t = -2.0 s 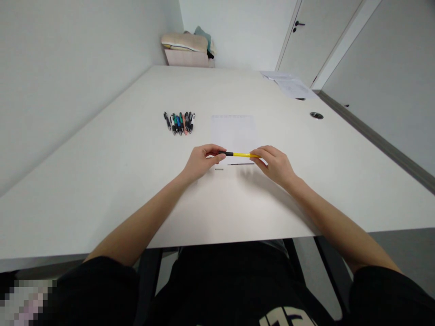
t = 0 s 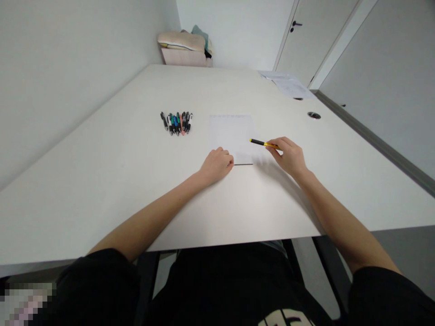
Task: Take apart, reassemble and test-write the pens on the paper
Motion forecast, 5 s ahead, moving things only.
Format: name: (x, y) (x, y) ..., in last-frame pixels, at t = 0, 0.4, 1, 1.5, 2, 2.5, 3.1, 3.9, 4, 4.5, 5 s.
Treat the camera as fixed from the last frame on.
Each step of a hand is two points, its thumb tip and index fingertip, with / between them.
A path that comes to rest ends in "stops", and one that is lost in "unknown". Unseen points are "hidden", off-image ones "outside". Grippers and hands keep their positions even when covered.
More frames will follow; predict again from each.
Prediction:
yellow pen barrel: (269, 145) (269, 145) (266, 147) (259, 153) (254, 157) (254, 156) (254, 157) (259, 153) (259, 152) (259, 153) (254, 156)
black pen grip sleeve: (258, 142) (258, 142) (254, 144) (247, 152) (242, 156) (242, 156) (241, 157) (247, 152) (247, 152) (247, 151) (241, 155)
thin ink refill: (240, 164) (227, 145) (228, 145) (232, 151) (233, 156) (232, 155) hidden hidden hidden hidden hidden
small metal pen spring: (217, 170) (217, 170) (217, 170) (217, 170) (217, 170) (217, 170) (217, 170) (217, 170) (217, 170) (217, 169) (224, 156)
left hand: (231, 163)/(230, 167) (217, 148)/(219, 150) (216, 148)/(217, 150) (220, 151)/(224, 152) (230, 157)/(233, 155) (229, 157)/(228, 157) (230, 157)/(230, 159) (213, 168)/(214, 167) (213, 170)/(214, 169) (215, 167)/(215, 169) (218, 157)/(219, 158)
right hand: (268, 147)/(267, 145) (269, 147)/(267, 145) (267, 149)/(264, 147) (260, 155)/(257, 154) (254, 159)/(251, 158) (255, 158)/(253, 157) (253, 159)/(251, 158) (259, 155)/(256, 154) (259, 155)/(256, 154) (259, 155)/(256, 154) (254, 158)/(251, 158)

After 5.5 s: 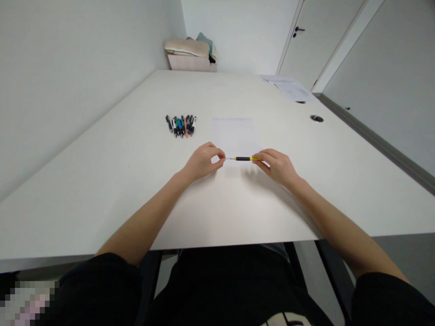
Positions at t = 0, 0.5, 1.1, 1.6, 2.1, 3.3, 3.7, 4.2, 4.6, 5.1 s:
small metal pen spring: (228, 158) (230, 158) (230, 159) (230, 161) (231, 159) (239, 151) (237, 153) hidden hidden hidden
silver pen tip cone: hidden hidden hidden hidden hidden (213, 165) (226, 156) (230, 156) stops
left hand: (223, 159)/(223, 160) (224, 158)/(226, 159) (230, 161)/(232, 157) (229, 161)/(229, 162) (229, 160)/(229, 157) (213, 166)/(213, 166) (228, 159)/(225, 156) (232, 159)/(230, 156) stops

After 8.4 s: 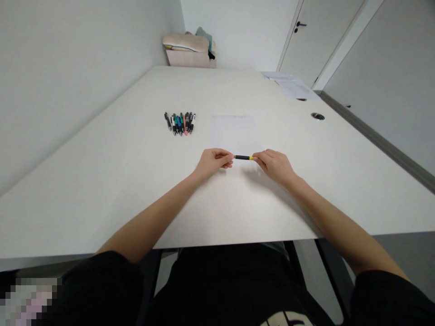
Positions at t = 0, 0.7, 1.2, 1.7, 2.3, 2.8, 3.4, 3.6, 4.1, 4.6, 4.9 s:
yellow pen barrel: (252, 158) (252, 157) (254, 158) (253, 159) (253, 159) (251, 158) (252, 158) (252, 158) (252, 160) (246, 141) (249, 141)
black pen grip sleeve: (243, 158) (243, 156) (242, 157) (242, 158) (241, 158) (241, 156) (241, 158) (242, 158) (242, 159) (233, 147) (236, 149)
left hand: (237, 156)/(233, 157) (236, 156)/(235, 155) (237, 159)/(233, 155) (237, 160)/(234, 157) (236, 151)/(232, 164) (235, 159)/(233, 153) (237, 157)/(233, 163) (237, 158)/(233, 162) (237, 159)/(233, 165) (230, 150)/(228, 155) (232, 152)/(229, 156)
right hand: (253, 158)/(253, 159) (253, 158)/(253, 158) (253, 162)/(252, 159) (253, 158)/(253, 159) (253, 158)/(251, 158) (251, 159)/(252, 159) (252, 160)/(251, 159) (252, 160)/(251, 158) (252, 161)/(251, 159) (264, 134)/(266, 115) (284, 118)/(254, 124)

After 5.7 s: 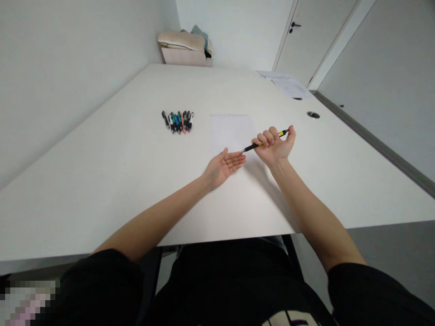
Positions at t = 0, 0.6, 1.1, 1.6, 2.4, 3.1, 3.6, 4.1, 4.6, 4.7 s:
left hand: (227, 147)/(240, 154) (224, 146)/(240, 155) (224, 146)/(240, 155) (224, 146)/(240, 155) (224, 146)/(240, 155) (223, 147)/(239, 154) (223, 147)/(239, 155) (223, 147)/(239, 155) (239, 156)/(237, 158) (239, 155)/(237, 158)
right hand: (296, 121)/(279, 141) (292, 122)/(279, 142) (291, 122)/(278, 142) (294, 124)/(277, 143) (289, 124)/(277, 143) (287, 125)/(277, 143) (292, 124)/(277, 143) (294, 121)/(277, 142) (274, 117)/(269, 138) (261, 124)/(259, 138)

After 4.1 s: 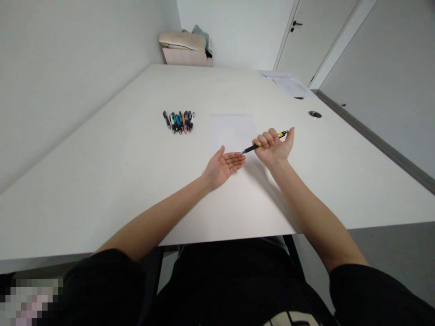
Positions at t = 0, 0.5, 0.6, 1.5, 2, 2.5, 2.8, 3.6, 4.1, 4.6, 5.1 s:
yellow pen barrel: (265, 142) (261, 142) (260, 140) (267, 146) (265, 135) (267, 109) (264, 109) stops
black pen grip sleeve: (251, 149) (248, 151) (247, 149) (249, 150) (251, 136) (259, 117) stops
silver pen tip cone: (243, 152) (240, 155) (239, 155) (240, 150) (243, 137) (251, 123) stops
white sheet of paper with scribbles: (233, 139) (233, 139) (233, 139) (233, 139) (236, 151) stops
left hand: (224, 147)/(240, 155) (240, 156)/(238, 158) (240, 155)/(238, 158) (222, 142)/(222, 132) (225, 163)/(226, 150) stops
right hand: (296, 121)/(278, 142) (275, 117)/(270, 138) (262, 124)/(260, 138) (243, 137)/(248, 150) (243, 129)/(245, 136) (252, 122)/(253, 121) stops

